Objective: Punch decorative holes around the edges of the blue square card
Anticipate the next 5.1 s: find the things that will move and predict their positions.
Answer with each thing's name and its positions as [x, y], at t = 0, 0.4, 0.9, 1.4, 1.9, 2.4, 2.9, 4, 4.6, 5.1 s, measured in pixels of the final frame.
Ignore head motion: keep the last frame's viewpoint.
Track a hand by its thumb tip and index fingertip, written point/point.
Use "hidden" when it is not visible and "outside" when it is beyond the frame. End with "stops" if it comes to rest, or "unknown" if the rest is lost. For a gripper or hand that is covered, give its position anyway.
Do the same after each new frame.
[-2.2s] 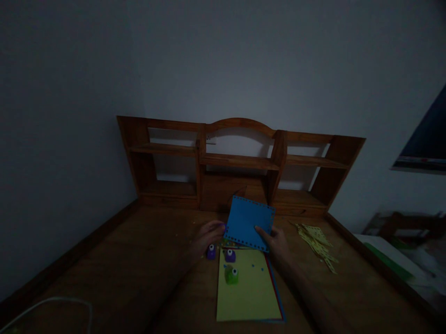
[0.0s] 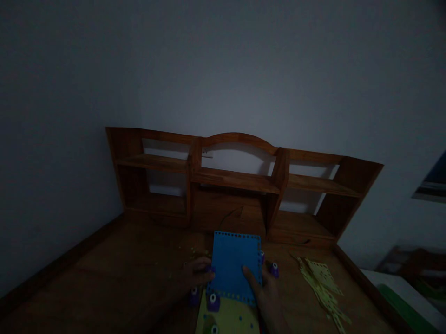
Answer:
left hand: [214, 274]/[215, 267] [213, 270]/[215, 264] [212, 272]/[214, 263] [211, 275]/[214, 263] [211, 274]/[214, 263] [212, 275]/[215, 264] [212, 272]/[213, 263] [212, 265]/[213, 261] [213, 280]/[212, 264] [215, 288]/[213, 266]

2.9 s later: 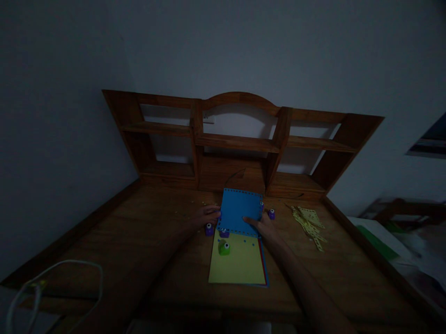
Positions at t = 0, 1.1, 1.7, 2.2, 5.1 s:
blue square card: [240, 212] [240, 212] [242, 212] [242, 211] [281, 195]
left hand: [221, 214]/[221, 210] [221, 210]/[221, 209] [222, 219]/[220, 211] [224, 224]/[221, 211] [216, 210]/[219, 209]
right hand: [245, 218]/[247, 207] [244, 220]/[243, 212] [246, 215]/[247, 207] [247, 213]/[248, 208] [276, 201]/[276, 197]

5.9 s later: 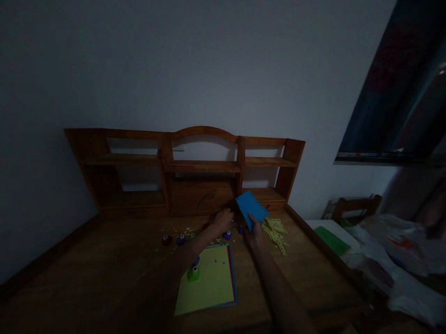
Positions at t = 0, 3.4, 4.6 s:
blue square card: [252, 210] [213, 226] [212, 229]
left hand: [235, 225]/[234, 219] [199, 232]/[202, 232] [199, 234]/[199, 232]
right hand: [249, 216]/[249, 211] [218, 228]/[223, 234] [216, 230]/[218, 234]

